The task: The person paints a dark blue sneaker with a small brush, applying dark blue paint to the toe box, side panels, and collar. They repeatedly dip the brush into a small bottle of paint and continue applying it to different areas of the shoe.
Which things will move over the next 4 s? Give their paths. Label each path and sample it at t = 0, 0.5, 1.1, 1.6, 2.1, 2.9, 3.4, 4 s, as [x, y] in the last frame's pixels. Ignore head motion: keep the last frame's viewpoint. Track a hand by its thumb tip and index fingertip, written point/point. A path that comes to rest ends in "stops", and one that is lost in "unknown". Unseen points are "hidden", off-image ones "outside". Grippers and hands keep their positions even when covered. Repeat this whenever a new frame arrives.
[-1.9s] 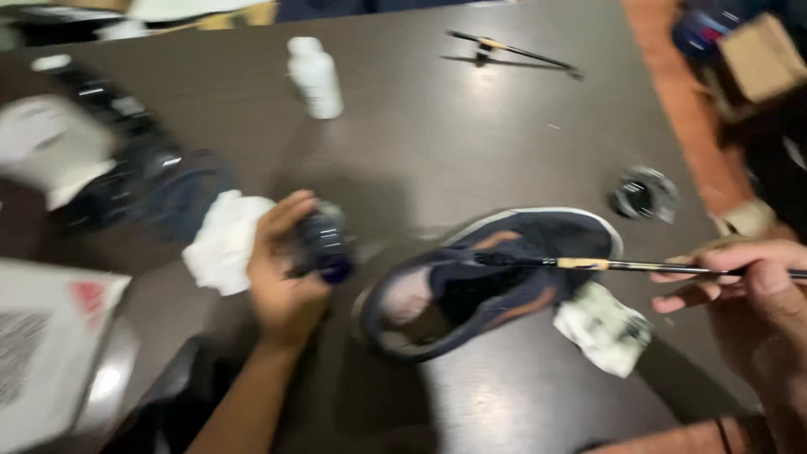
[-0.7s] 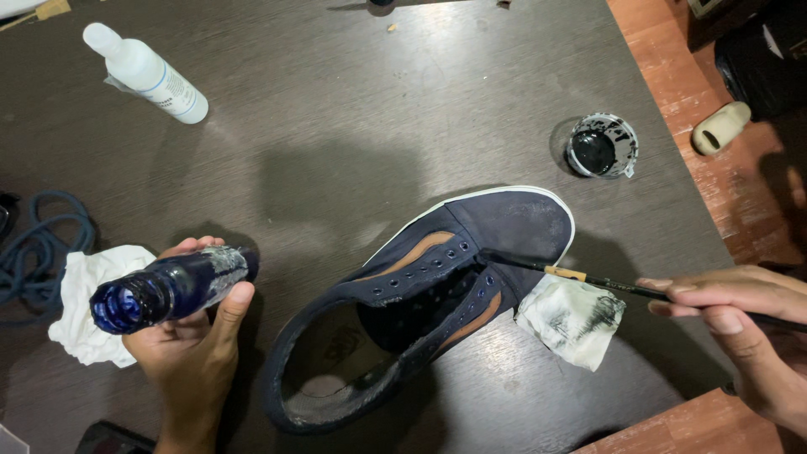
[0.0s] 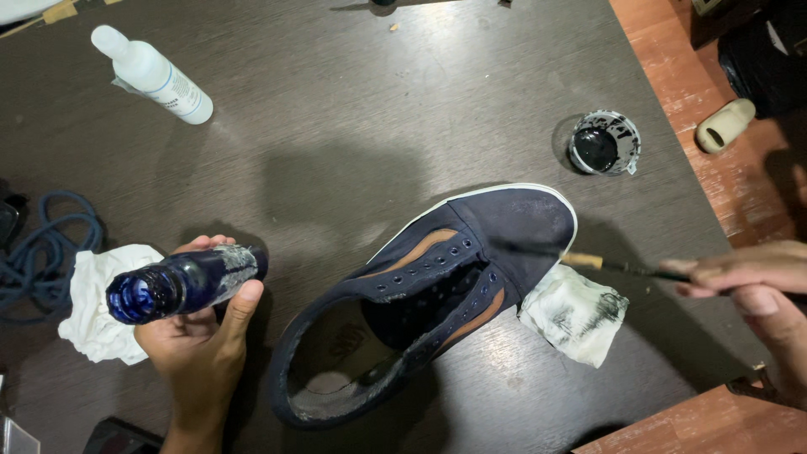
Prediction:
small dark blue paint bottle: [192, 281] [196, 281] [199, 280] [202, 279] [203, 280] [206, 280] stops
black paintbrush with tan tape band: [634, 269] [608, 267] [610, 255] [599, 253] [606, 240] [613, 250] [585, 237] [593, 228]
left hand: [258, 283]/[209, 246] [259, 285]/[211, 246] [263, 288]/[214, 249] [263, 286]/[216, 250] [266, 288]/[218, 250] [268, 288]/[220, 248] stops
right hand: [744, 297]/[686, 290] [715, 306]/[660, 287] [722, 284]/[670, 277] [702, 279]/[653, 270] [712, 267]/[663, 258] [716, 254]/[669, 254] [676, 251]/[637, 247] [696, 232]/[654, 234]

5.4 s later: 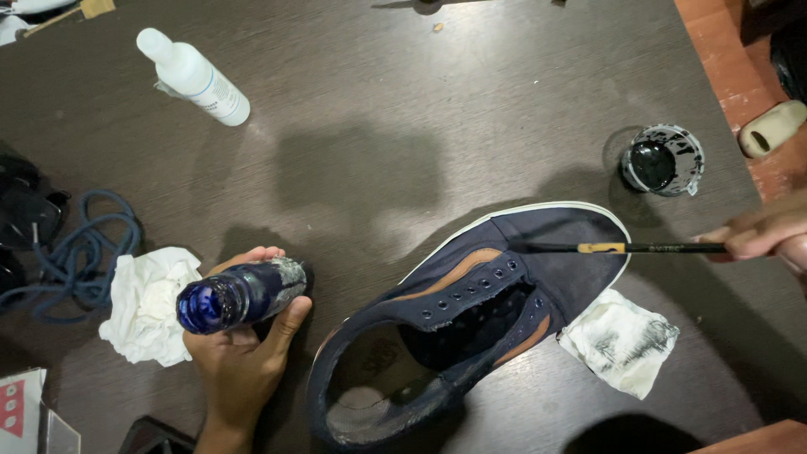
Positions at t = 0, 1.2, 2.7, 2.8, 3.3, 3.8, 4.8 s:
small dark blue paint bottle: [247, 291] [253, 291] [258, 287] [259, 286] [263, 279] stops
black paintbrush with tan tape band: hidden hidden [656, 264] [678, 278] [688, 295] [715, 308] [720, 311]

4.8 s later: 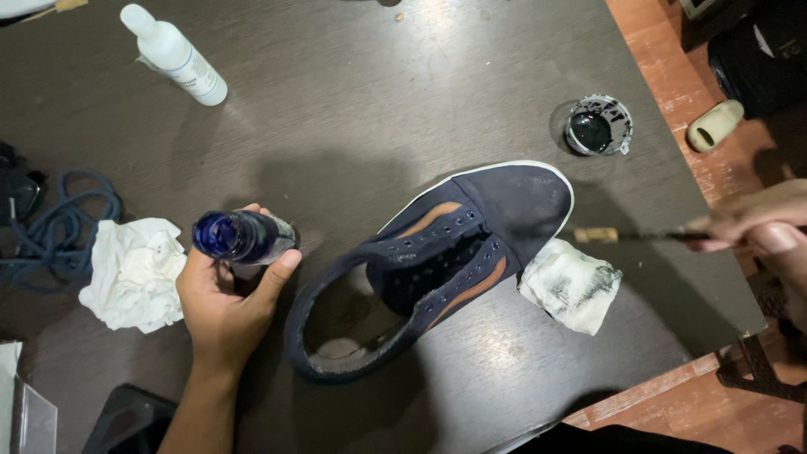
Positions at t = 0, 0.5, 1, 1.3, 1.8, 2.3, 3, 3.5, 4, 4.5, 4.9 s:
black paintbrush with tan tape band: [648, 236] [662, 264] [662, 242] [676, 226] [689, 209] [690, 213] [683, 210] [675, 210] [669, 202] [665, 188] [657, 196]
right hand: [723, 239]/[680, 243] [771, 262]/[726, 261] [758, 232]/[721, 236] [791, 219]/[744, 225] [799, 201]/[758, 207] [798, 203]/[755, 210] [779, 202]/[751, 206] [775, 212]/[740, 208] [749, 196]/[721, 202] [748, 185]/[717, 188] [736, 196]/[701, 202]

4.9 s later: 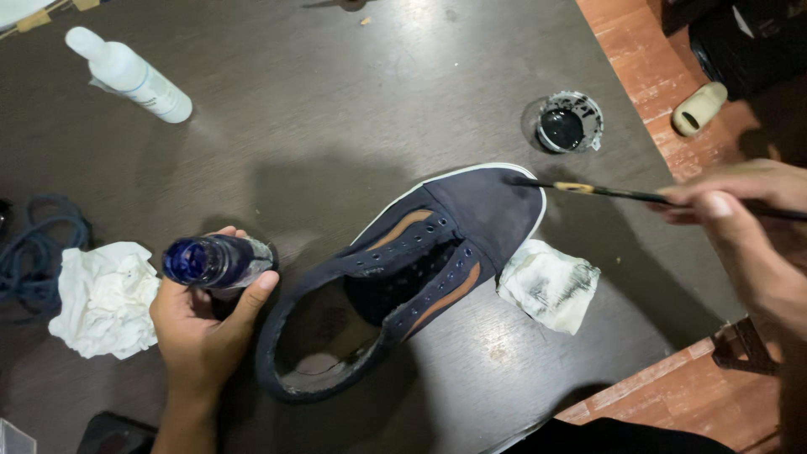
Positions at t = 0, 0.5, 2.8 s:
black paintbrush with tan tape band: [628, 194] [622, 202] [590, 194]
right hand: [704, 191]/[671, 198] [697, 207]/[661, 205] [680, 179]/[648, 190]

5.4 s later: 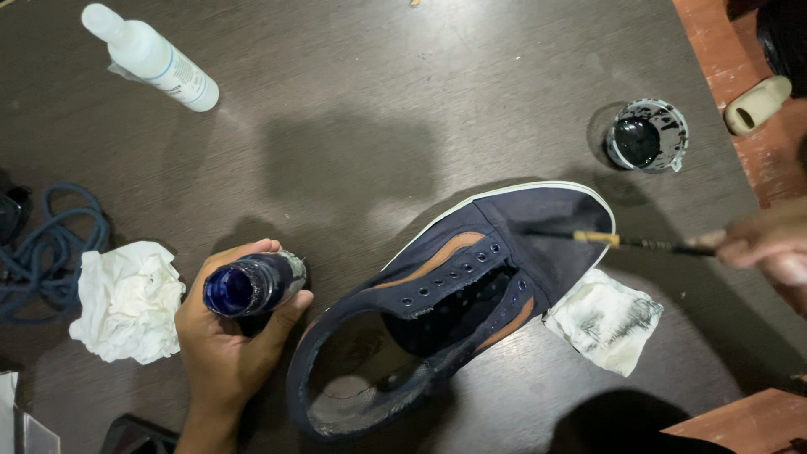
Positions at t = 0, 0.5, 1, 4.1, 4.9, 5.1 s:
small dark blue paint bottle: [258, 281] [258, 278] [258, 273] [254, 303] [248, 298] [247, 301]
black paintbrush with tan tape band: [649, 245] [667, 251] [676, 277] [567, 192] [518, 199] [545, 205]
left hand: [305, 292]/[268, 250] [303, 292]/[268, 250] [303, 292]/[268, 250] [252, 296]/[196, 305] [248, 297]/[188, 305] [247, 307]/[192, 301]
right hand: [774, 252]/[734, 254] [778, 265]/[740, 267] outside/[754, 279] [636, 203]/[621, 205] [606, 174]/[576, 176] [640, 192]/[609, 189]

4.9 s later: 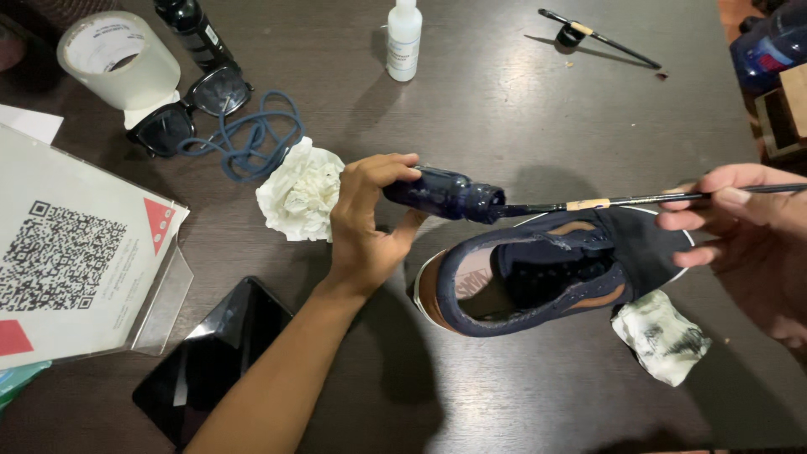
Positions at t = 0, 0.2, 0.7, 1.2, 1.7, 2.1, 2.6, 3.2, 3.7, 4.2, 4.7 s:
small dark blue paint bottle: [443, 194] [441, 196] [416, 188] [409, 191] [411, 192] stops
black paintbrush with tan tape band: [643, 199] [669, 204] [753, 285] [698, 289] [680, 326] [678, 325] [695, 334] [682, 353] [686, 338] [683, 326] [656, 319]
left hand: [429, 200]/[414, 178] [431, 204]/[413, 178] [431, 206]/[399, 167] [424, 210]/[395, 170] [428, 212]/[397, 173] stops
right hand: [723, 192]/[700, 188] [749, 206]/[728, 198] outside [768, 322]/[766, 324] [746, 367]/[737, 340] [765, 369]/[745, 335] [751, 368]/[745, 345] [735, 365]/[708, 361] [747, 373]/[730, 350] [742, 354]/[734, 344] [710, 347]/[702, 329]

